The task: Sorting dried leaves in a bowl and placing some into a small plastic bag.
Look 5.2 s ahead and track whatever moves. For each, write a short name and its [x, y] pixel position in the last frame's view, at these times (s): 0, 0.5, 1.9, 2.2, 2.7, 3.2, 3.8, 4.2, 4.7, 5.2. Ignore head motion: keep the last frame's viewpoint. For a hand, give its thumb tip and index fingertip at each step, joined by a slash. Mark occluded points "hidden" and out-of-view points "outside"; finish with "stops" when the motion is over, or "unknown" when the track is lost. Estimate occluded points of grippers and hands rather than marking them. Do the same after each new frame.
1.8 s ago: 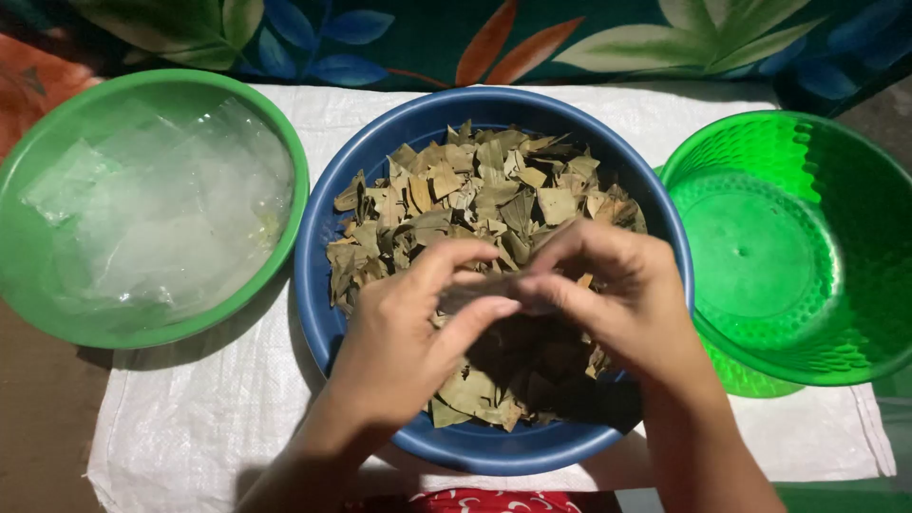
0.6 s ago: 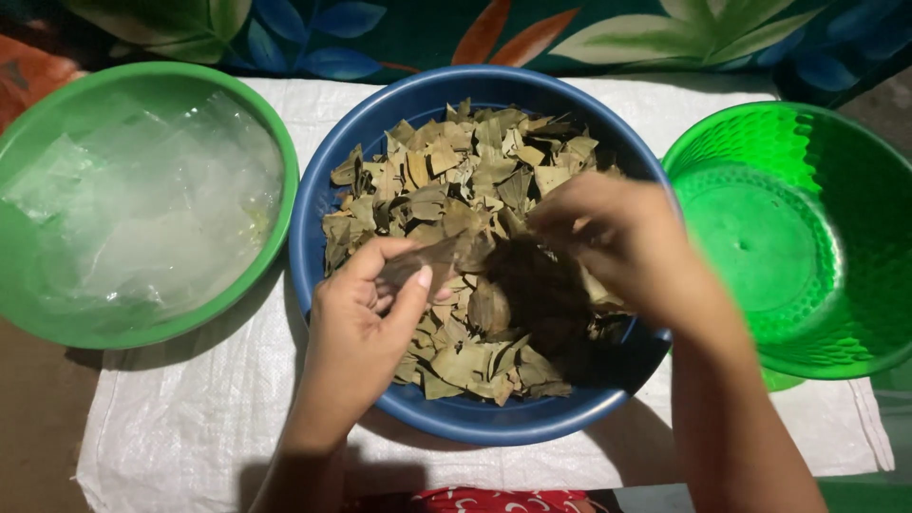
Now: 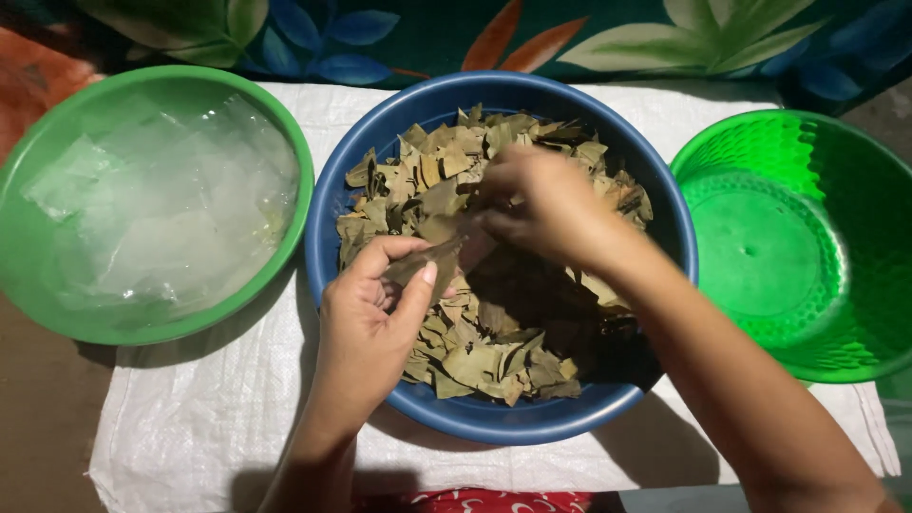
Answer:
small clear plastic bag with leaves: [435, 262] [495, 310] [484, 322] [492, 310] [514, 313] [504, 294] [498, 319] [492, 325] [500, 322] [504, 325]
olive-green dried leaf: [449, 225] [525, 248] [532, 324] [509, 331] [540, 305] [527, 287] [545, 286] [570, 273] [563, 283] [533, 302]
left hand: [433, 269]/[437, 255] [477, 321]/[484, 306] [493, 306]/[504, 298] [504, 292]/[499, 294] [544, 303]/[524, 293] [515, 306]/[507, 288] [497, 313]/[509, 275] [489, 307]/[481, 244] [500, 321]/[487, 251] [511, 330]/[501, 254]
right hand: [486, 222]/[480, 209] [554, 233]/[575, 253] [564, 334]/[572, 329] [546, 350]/[531, 336] [534, 316]/[554, 315] [545, 316]/[573, 314] [570, 294]/[591, 275] [590, 287]/[603, 224] [579, 298]/[581, 231] [543, 309]/[547, 271]

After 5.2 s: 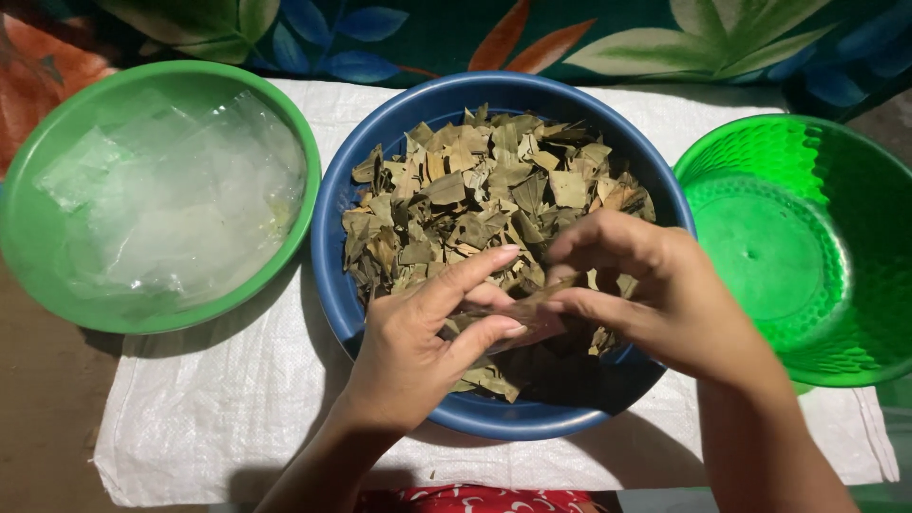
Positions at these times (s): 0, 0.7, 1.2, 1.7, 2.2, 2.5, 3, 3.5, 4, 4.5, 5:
small clear plastic bag with leaves: [510, 322] [490, 308] [504, 311] [499, 312] [481, 285] [483, 286] [491, 301] [506, 306] [524, 304] [525, 313] [521, 312]
olive-green dried leaf: [539, 301] [566, 260] [557, 277] [557, 264] [562, 225] [558, 245] [552, 276] [552, 302] hidden hidden hidden
left hand: [517, 328]/[508, 251] [497, 299]/[474, 223] [505, 306]/[485, 225] [489, 298]/[480, 231] [488, 274]/[456, 192] [499, 288]/[472, 212] [519, 309]/[501, 220] [513, 323]/[499, 224] [525, 341]/[532, 279] [518, 337]/[531, 292] [501, 320]/[510, 292]
right hand: [548, 308]/[553, 270] [586, 261]/[603, 237] [573, 273]/[580, 255] [578, 266]/[592, 239] [574, 231]/[595, 183] [578, 249]/[578, 194] [565, 283]/[557, 235] [556, 308]/[548, 316] [528, 307]/[584, 306] [552, 313]/[557, 302] [564, 309]/[561, 300]

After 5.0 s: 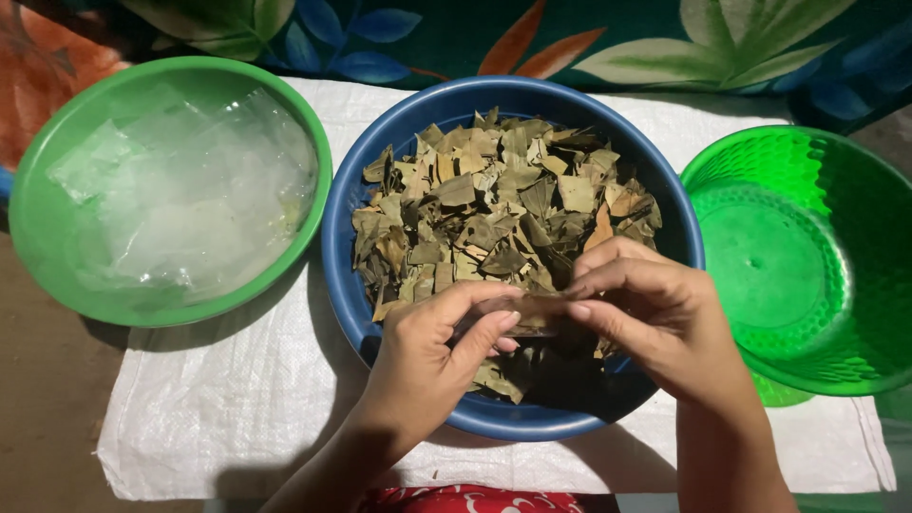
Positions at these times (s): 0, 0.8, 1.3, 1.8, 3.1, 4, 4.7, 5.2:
small clear plastic bag with leaves: [530, 313] [515, 341] [509, 355] [500, 356] [490, 303] [481, 270] stops
orange-brown dried leaf: [600, 231] [600, 231] [600, 231] [600, 231] hidden [542, 227] [516, 227] [503, 253]
left hand: [511, 321]/[520, 293] [533, 365]/[524, 292] [508, 363]/[503, 346] [488, 382]/[501, 294] [521, 350]/[497, 314] [491, 296]/[501, 259] [496, 296]/[497, 266] [493, 288]/[494, 259]
right hand: [573, 311]/[570, 303] [547, 339]/[560, 336] [524, 352]/[522, 350] [508, 351]/[513, 349] [589, 245]/[582, 219] [547, 238]/[558, 228] [543, 233]/[548, 223] [540, 248]/[538, 245]

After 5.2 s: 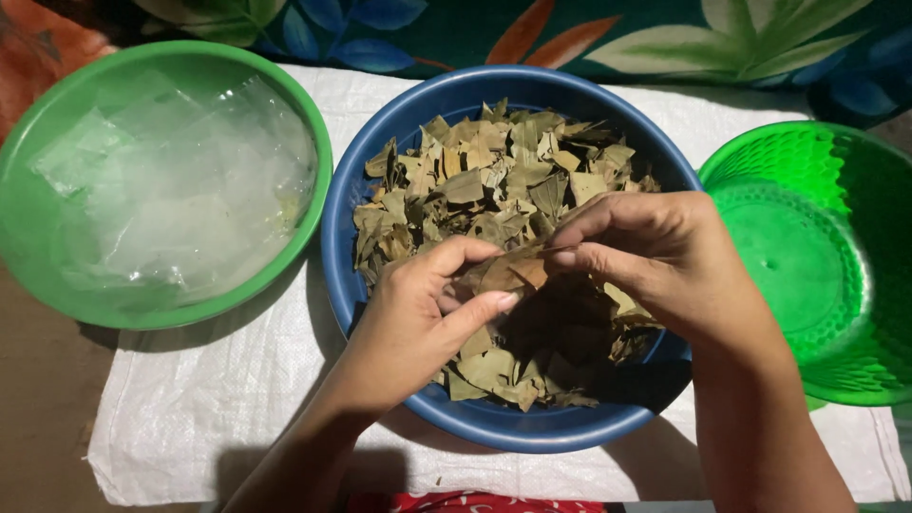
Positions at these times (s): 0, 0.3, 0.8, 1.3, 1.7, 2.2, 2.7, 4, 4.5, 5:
small clear plastic bag with leaves: [492, 278] [493, 276] [494, 297] [498, 295] [510, 301] [505, 297] [500, 304] [503, 307] [509, 318] [516, 317]
orange-brown dried leaf: [530, 268] [530, 273] [519, 305] [527, 296] [567, 251] [544, 279] [517, 303] [498, 313] [505, 321] hidden
left hand: [510, 297]/[510, 266] [506, 297]/[510, 259] [532, 344]/[521, 272] [522, 329]/[527, 293] [512, 317]/[522, 280] [514, 317]/[519, 273] [521, 327]/[522, 275] [529, 343]/[525, 258] [536, 350]/[521, 245] [517, 337]/[521, 300]
right hand: [560, 255]/[558, 252] [553, 256]/[548, 239] [540, 284]/[539, 279] [557, 281]/[558, 286] [586, 257]/[597, 248] [569, 276]/[574, 274] [539, 299]/[546, 295] [544, 307]/[554, 304] [543, 324]/[551, 325] [543, 327]/[561, 326]

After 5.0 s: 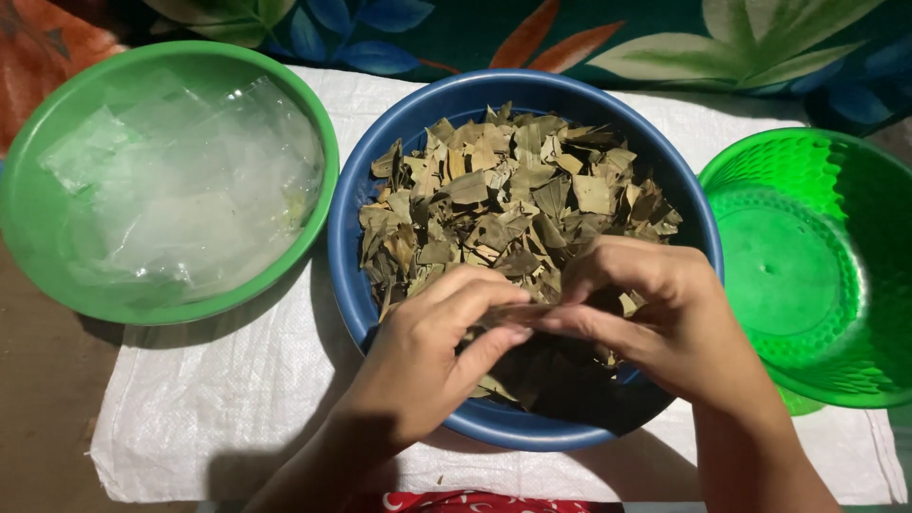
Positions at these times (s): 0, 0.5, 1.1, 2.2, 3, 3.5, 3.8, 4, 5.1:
small clear plastic bag with leaves: [520, 315] [478, 304] [499, 321] [517, 327] [512, 324] [520, 324] [520, 320] [518, 319] [514, 325]
orange-brown dried leaf: hidden hidden [501, 321] [518, 326] [515, 324] [519, 328] hidden hidden hidden
small brown dried leaf: hidden hidden hidden [587, 274] [564, 308] [551, 319] [551, 314] [545, 311] hidden
left hand: [521, 334]/[524, 298] [481, 317]/[492, 308] [501, 335]/[512, 323] [526, 339]/[538, 288] [522, 336]/[531, 285] [530, 347]/[541, 292] [529, 347]/[535, 286] [523, 345]/[532, 285] [528, 344]/[530, 315]
right hand: [547, 324]/[565, 323] [610, 304]/[602, 292] [650, 292]/[651, 229] [610, 274]/[609, 245] [595, 306]/[585, 301] [571, 312]/[570, 310] [573, 306]/[586, 309] [570, 316]/[559, 314] [543, 352]/[561, 283]

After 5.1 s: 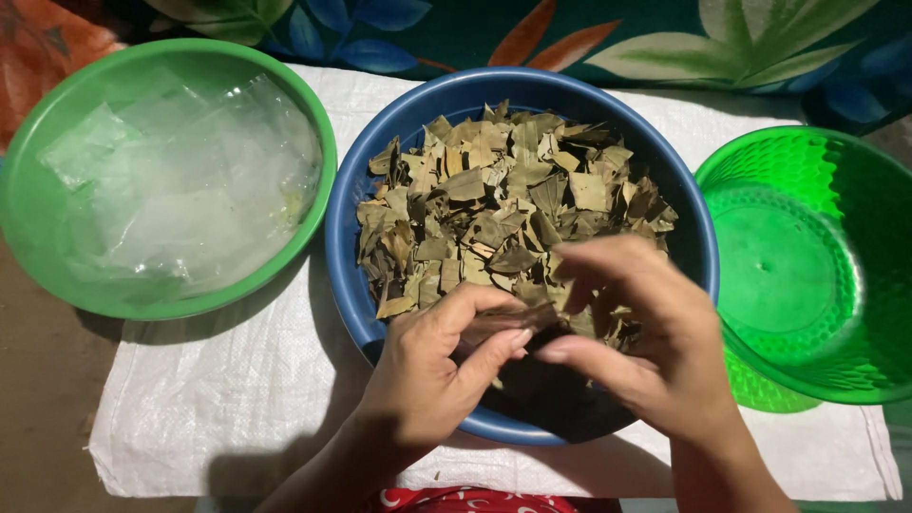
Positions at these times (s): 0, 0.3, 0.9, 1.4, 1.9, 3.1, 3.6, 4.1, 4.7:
small clear plastic bag with leaves: [510, 321] [526, 327] [761, 227] [713, 220] [724, 259] stops
pale dried leaf: hidden hidden hidden hidden hidden [616, 295] [574, 328] [589, 331] [567, 322]
empty small clear plastic bag: hidden hidden hidden hidden hidden hidden [199, 166] [162, 157] [515, 370]
left hand: [522, 338]/[525, 310] [514, 340]/[523, 329] [489, 332]/[481, 292] [493, 330]/[484, 293] [485, 326]/[478, 295] [279, 248]/[274, 209] [201, 197]/[198, 136] [171, 110]/[164, 111] [532, 321]/[547, 257]
right hand: [537, 346]/[555, 278] [540, 339]/[540, 294] [783, 211]/[776, 221] [729, 227]/[705, 197] [834, 329]/[789, 258] [588, 312]/[588, 293] [588, 347]/[571, 326] [605, 348]/[575, 320] [538, 342]/[541, 336]

